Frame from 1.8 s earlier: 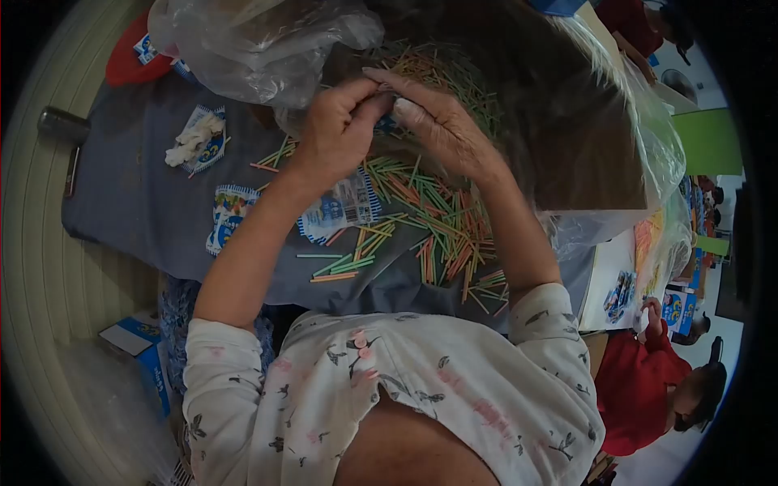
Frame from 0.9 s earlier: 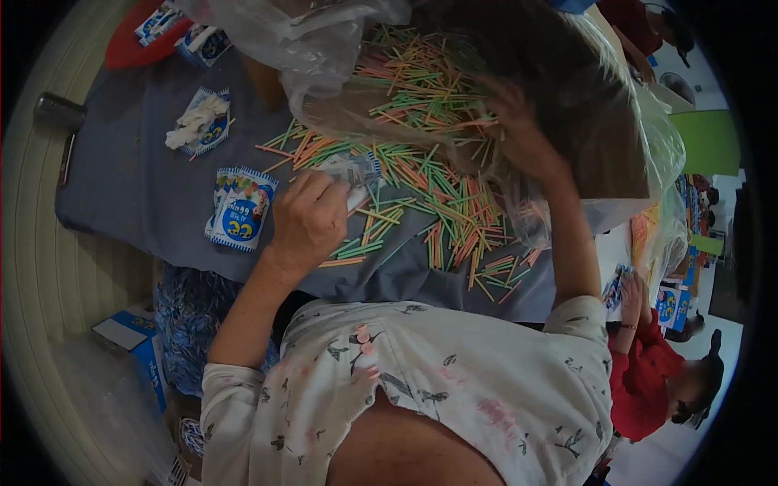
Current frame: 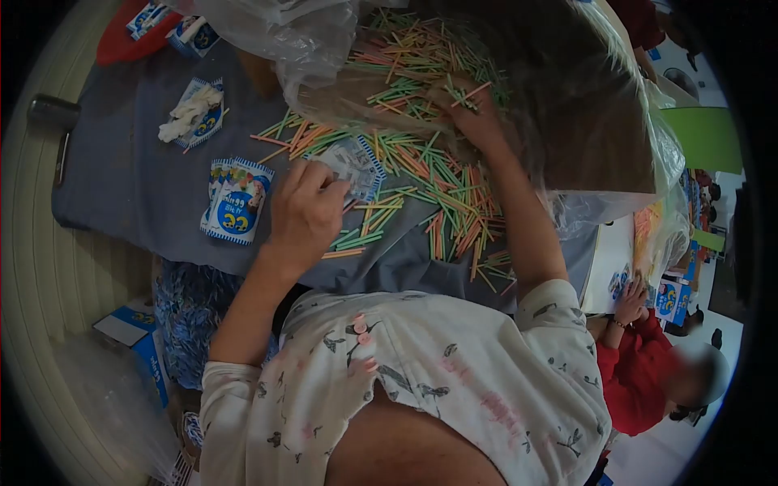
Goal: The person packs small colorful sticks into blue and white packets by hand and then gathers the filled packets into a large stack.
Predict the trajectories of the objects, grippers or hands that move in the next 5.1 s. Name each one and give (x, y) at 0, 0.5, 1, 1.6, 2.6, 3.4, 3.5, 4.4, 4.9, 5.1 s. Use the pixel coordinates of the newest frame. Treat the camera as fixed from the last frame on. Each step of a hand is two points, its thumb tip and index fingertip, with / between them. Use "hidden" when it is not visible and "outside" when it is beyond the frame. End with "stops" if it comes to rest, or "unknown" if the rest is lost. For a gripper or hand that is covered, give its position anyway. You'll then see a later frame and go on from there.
blue and white packet: (348, 169) (386, 148) (431, 87) (403, 93) (407, 85) (401, 83) (402, 89) (400, 80) (411, 71) (411, 68)
bunch of colorful sticks: (463, 96) (515, 92) (496, 75) (532, 63) (531, 55) (473, 66) (459, 71) (447, 61) (442, 52) hidden
left hand: (335, 195)/(346, 181) (366, 170)/(362, 162) (429, 104)/(426, 91) (402, 111)/(397, 105) (394, 101)/(385, 93) (397, 101)/(391, 97) (398, 104)/(393, 98) (401, 98)/(398, 84) (415, 84)/(417, 69) (406, 80)/(407, 71)
right hand: (437, 94)/(435, 85) (515, 60)/(474, 60) (485, 41)/(439, 48) (532, 34)/(499, 26) (513, 37)/(500, 31) (456, 35)/(402, 47) (436, 45)/(387, 55) (407, 44)/(378, 57) (414, 34)/(384, 26) (457, 45)/(413, 21)

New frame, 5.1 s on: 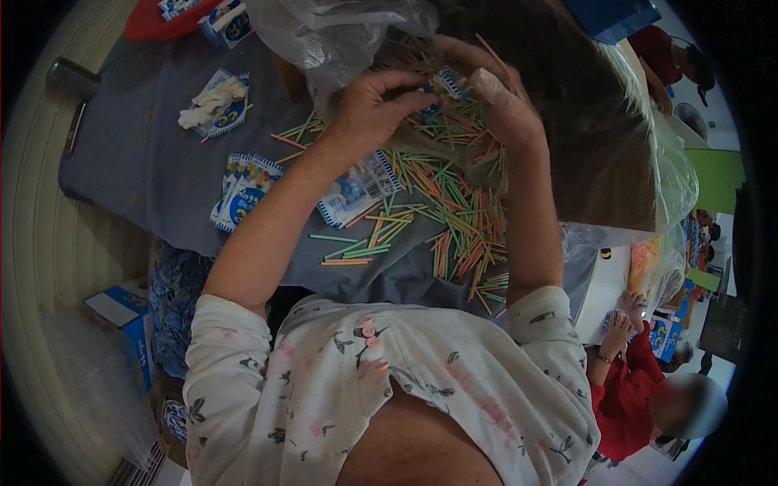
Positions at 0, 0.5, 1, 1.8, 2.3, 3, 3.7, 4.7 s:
blue and white packet: (438, 90) (406, 117) (383, 158) (264, 202) stops
blue and white packet: (360, 188) (360, 188) (360, 188) (360, 188) (353, 180) (349, 186) (357, 184) (427, 133)
bunch of colorful sticks: hidden hidden hidden hidden hidden (480, 102) (495, 106) (534, 109)
left hand: (432, 102)/(434, 92) (413, 137)/(417, 123) (369, 166)/(375, 144) (261, 216)/(261, 197) (358, 215)/(358, 205) (350, 211)/(352, 201) (342, 207)/(347, 198) (409, 154)/(407, 139)
right hand: (488, 76)/(447, 46) (429, 123)/(406, 106) (472, 141)/(445, 113) (475, 128)/(469, 102) (455, 124)/(447, 98) (476, 117)/(473, 89) (476, 91)/(463, 77) (535, 85)/(498, 65)

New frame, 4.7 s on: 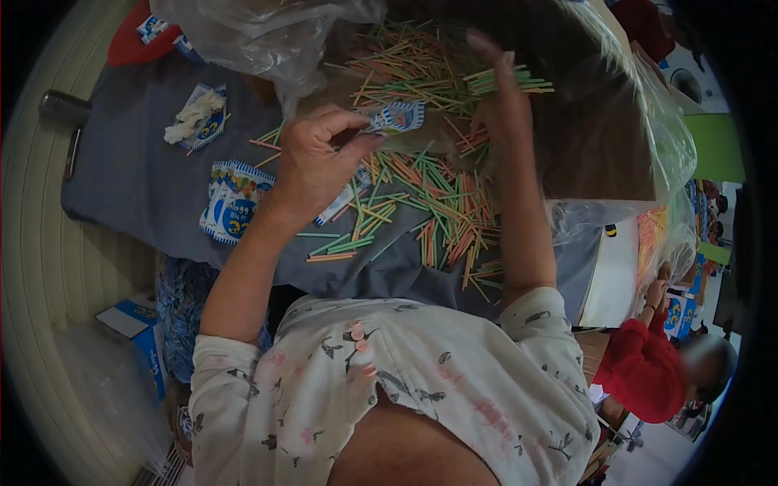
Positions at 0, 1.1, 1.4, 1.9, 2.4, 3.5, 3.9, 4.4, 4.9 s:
blue and white packet: (391, 119) (423, 91) (383, 116) (259, 193) stops
blue and white packet: (345, 194) (345, 194) (345, 194) (345, 194) (332, 177) (320, 184) (403, 115) (411, 96) (394, 89)
bunch of colorful sticks: (507, 81) (432, 82) hidden hidden hidden hidden hidden hidden hidden
bunch of colorful sticks: hidden hidden hidden hidden hidden (492, 82) (507, 98) (480, 112) (464, 92)
left hand: (375, 143)/(371, 128) (406, 103)/(407, 92) (362, 118)/(365, 113) (339, 203)/(341, 178) (339, 203)/(336, 205) (327, 208)/(332, 197) (382, 137)/(381, 123) (401, 128)/(402, 117) (400, 124)/(404, 107)
right hand: (503, 55)/(464, 41) (458, 46)/(426, 16) (449, 64)/(416, 46) (473, 91)/(441, 68) (460, 105)/(449, 80) (451, 68)/(436, 66) (541, 59)/(450, 55) (432, 89)/(390, 84) (444, 67)/(384, 73)

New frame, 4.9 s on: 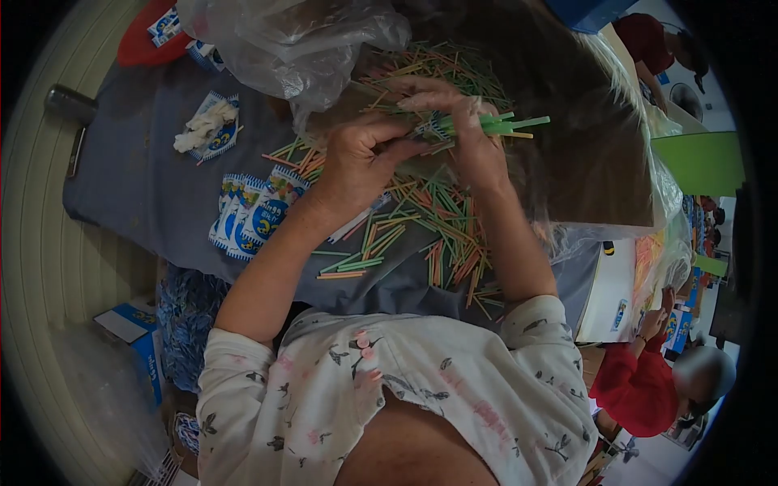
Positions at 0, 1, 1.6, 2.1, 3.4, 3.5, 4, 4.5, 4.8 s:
blue and white packet: (428, 128) (437, 126) (415, 154) (351, 241) (255, 208) (246, 206) (241, 205) (237, 211) (237, 211)
bunch of colorful sticks: (484, 125) (476, 110) hidden hidden hidden hidden hidden hidden hidden
left hand: (418, 150)/(423, 134) (429, 142)/(438, 126) (403, 168)/(409, 143) (337, 251)/(336, 225) (256, 212)/(240, 187) (254, 212)/(233, 188) (249, 208)/(226, 188) (358, 224)/(357, 210) (356, 225)/(355, 209)
right hand: (467, 100)/(406, 100) (474, 72)/(424, 40) (587, 84)/(528, 33) (365, 249)/(345, 217) (503, 130)/(505, 118) (515, 131)/(519, 121) (503, 141)/(501, 128) (495, 138)/(487, 121) (484, 129)/(477, 110)

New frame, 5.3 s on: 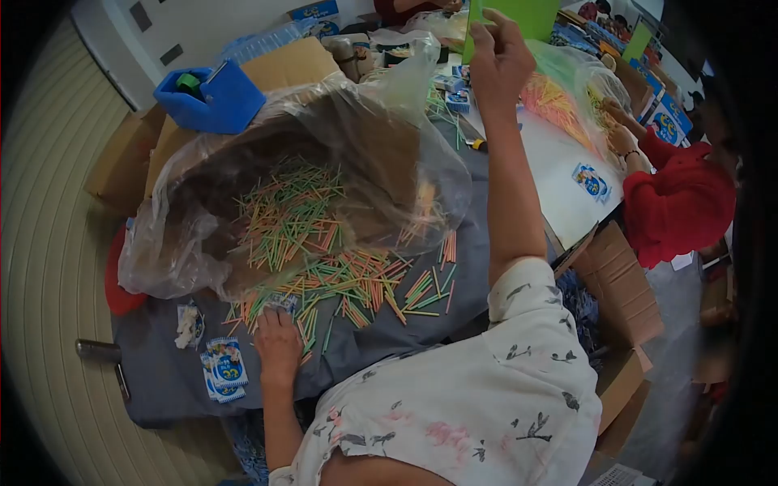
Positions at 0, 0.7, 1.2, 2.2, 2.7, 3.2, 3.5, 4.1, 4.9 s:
blue and white packet: (282, 306) (282, 306) (261, 309) (254, 313) (254, 315) (241, 263) (247, 274) (242, 277) (214, 357)
bunch of colorful sticks: hidden hidden hidden (293, 181) (293, 196) (266, 197) (308, 176) (246, 245) hidden
left hand: (287, 326)/(281, 312) (282, 320)/(275, 312) (268, 322)/(267, 316) (263, 327)/(260, 322) (264, 330)/(258, 322) (252, 280)/(246, 272) (257, 293)/(251, 284) (260, 280)/(254, 273) (245, 337)/(230, 328)
right hand: (479, 25)/(484, 14) (298, 232)/(258, 222) (301, 225)/(292, 215) (285, 195)/(286, 182) (274, 198)/(266, 201) (248, 202)/(236, 207) (288, 170)/(277, 196) (227, 269)/(234, 269) (290, 223)/(282, 207)

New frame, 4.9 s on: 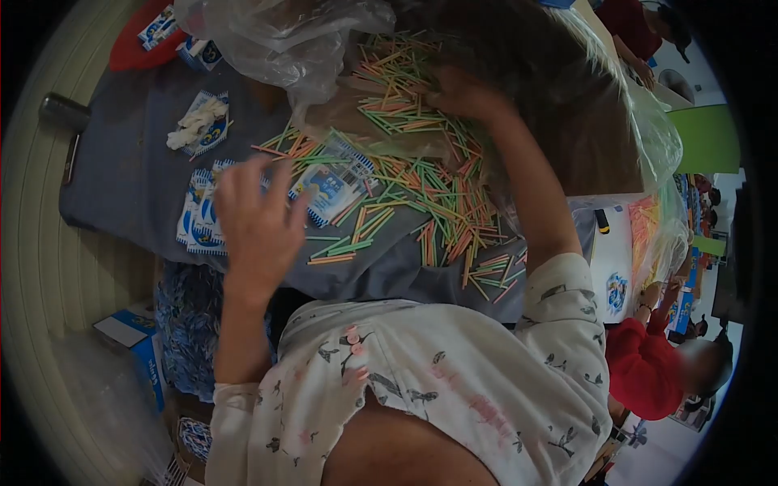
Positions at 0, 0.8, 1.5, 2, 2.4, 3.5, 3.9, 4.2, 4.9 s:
blue and white packet: (331, 182) (341, 173) (321, 186) (327, 179) (331, 181) (431, 109) (432, 102) (397, 135) (272, 221)
bunch of colorful sticks: hidden (517, 70) (451, 97) (470, 91) (463, 109) (479, 96) (441, 88) hidden hidden
left hand: (300, 197)/(288, 172) (328, 191)/(332, 183) (317, 209)/(319, 202) (317, 205)/(321, 199) (321, 203)/(321, 194) (420, 126)/(417, 115) (422, 123)/(426, 109) (376, 152)/(385, 137) (264, 230)/(273, 210)
right hand: (425, 101)/(423, 78) (480, 64)/(475, 59) (437, 110)/(436, 91) (444, 93)/(446, 80) (441, 98)/(428, 94) (446, 74)/(401, 89) (462, 69)/(429, 30) (472, 25)/(447, 22) (502, 16)/(503, 2)

